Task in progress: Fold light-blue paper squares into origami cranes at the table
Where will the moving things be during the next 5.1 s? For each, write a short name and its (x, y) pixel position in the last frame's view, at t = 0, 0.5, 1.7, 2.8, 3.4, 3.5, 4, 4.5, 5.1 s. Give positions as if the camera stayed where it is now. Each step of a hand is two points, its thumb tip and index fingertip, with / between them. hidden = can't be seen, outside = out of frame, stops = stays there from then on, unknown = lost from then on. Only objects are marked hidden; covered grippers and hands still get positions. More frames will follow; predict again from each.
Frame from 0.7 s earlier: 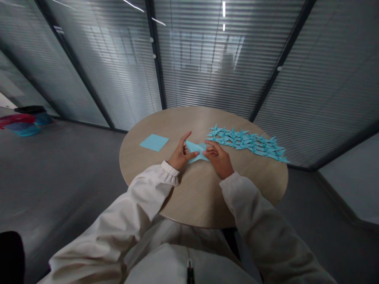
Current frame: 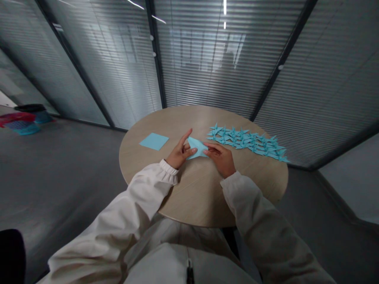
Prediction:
left hand: (197, 150)/(191, 131) (196, 151)/(196, 140) (198, 151)/(197, 146) (199, 153)/(200, 146) (195, 146)/(198, 147) (191, 141)/(199, 145) (196, 147)/(195, 144) (197, 149)/(198, 143) (199, 150)/(200, 147)

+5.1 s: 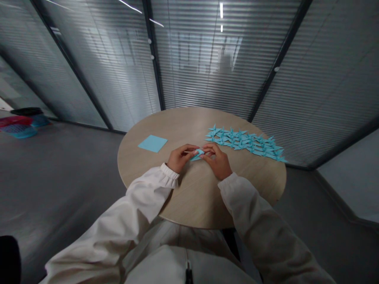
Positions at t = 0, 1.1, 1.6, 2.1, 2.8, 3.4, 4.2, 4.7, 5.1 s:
left hand: (197, 152)/(198, 149) (196, 152)/(196, 151) (199, 155)/(199, 153) (200, 157)/(198, 149) (203, 164)/(200, 154) (200, 158)/(199, 150) (198, 155)/(200, 153) (197, 154)/(198, 152) (200, 157)/(198, 155)
right hand: (202, 155)/(204, 148) (204, 153)/(200, 155) (203, 154)/(201, 155) (202, 154)/(201, 153) (202, 155)/(201, 155) (204, 151)/(205, 153) (202, 154)/(202, 155) (203, 154)/(202, 155) (202, 155)/(200, 157)

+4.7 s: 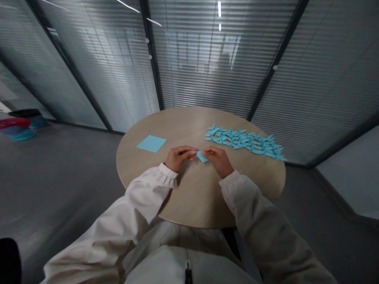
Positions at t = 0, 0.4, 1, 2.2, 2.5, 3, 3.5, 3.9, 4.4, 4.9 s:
left hand: (196, 153)/(197, 151) (200, 156)/(197, 154) (197, 156)/(197, 151) (197, 155)/(196, 156) (195, 154)/(194, 155) (198, 156)/(196, 156) (200, 160)/(195, 158) (202, 162)/(198, 160) (202, 166)/(198, 164) (202, 163)/(197, 163)
right hand: (202, 153)/(201, 154) (202, 154)/(200, 157) (201, 154)/(200, 155) (200, 156)/(201, 155) (201, 156)/(201, 154) (197, 161)/(199, 157) (202, 155)/(201, 155) (201, 155)/(202, 158) (201, 154)/(203, 159) (203, 152)/(203, 157)

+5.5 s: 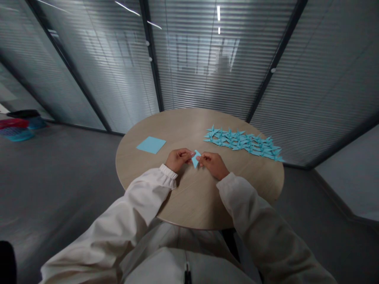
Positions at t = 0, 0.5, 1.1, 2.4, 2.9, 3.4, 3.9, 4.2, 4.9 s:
left hand: (197, 154)/(194, 157) (195, 152)/(193, 155) (192, 150)/(191, 150) (199, 160)/(200, 158) (198, 156)/(195, 157) (197, 156)/(194, 157) (197, 155)/(195, 157) (195, 153)/(195, 156) (193, 150)/(194, 153)
right hand: (198, 158)/(201, 165) (194, 163)/(195, 167) (194, 165)/(196, 152) (205, 151)/(203, 152) (198, 157)/(201, 153) (198, 158)/(199, 160) (199, 158)/(200, 160) (200, 157)/(200, 160) (201, 155)/(201, 158)

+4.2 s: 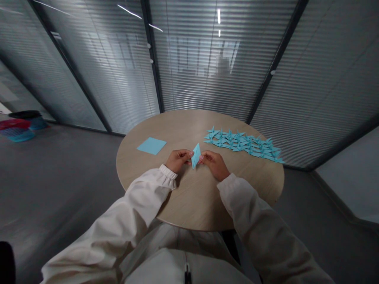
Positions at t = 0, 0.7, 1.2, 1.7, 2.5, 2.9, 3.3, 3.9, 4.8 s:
left hand: (196, 154)/(195, 157) (193, 151)/(194, 154) (199, 157)/(202, 154) (195, 153)/(197, 151) (197, 155)/(199, 156) (200, 163)/(200, 160) (200, 165)/(201, 162) (200, 162)/(199, 164) (199, 158)/(198, 165)
right hand: (200, 157)/(200, 161) (202, 156)/(201, 159) (198, 160)/(199, 158) (195, 168)/(194, 160) (199, 158)/(197, 159) (202, 155)/(199, 158) (204, 153)/(202, 155) (204, 153)/(201, 155) (211, 148)/(207, 150)

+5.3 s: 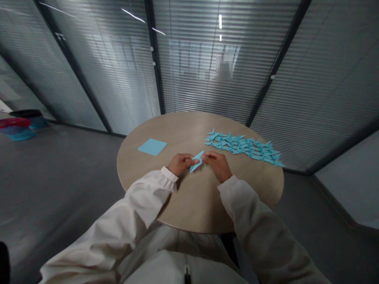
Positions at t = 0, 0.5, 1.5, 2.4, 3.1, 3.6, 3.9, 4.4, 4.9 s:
left hand: (200, 162)/(198, 166) (199, 161)/(197, 167) (199, 159)/(197, 157) (196, 154)/(194, 158) (196, 155)/(195, 155) (199, 161)/(196, 157) (197, 161)/(196, 155) (197, 160)/(194, 157) (194, 157)/(192, 155)
right hand: (202, 157)/(202, 158) (202, 157)/(201, 158) (197, 163)/(198, 165) (199, 161)/(200, 165) (200, 159)/(202, 161) (200, 159)/(201, 160) (197, 162)/(199, 162) (198, 163)/(200, 163) (203, 159)/(204, 160)

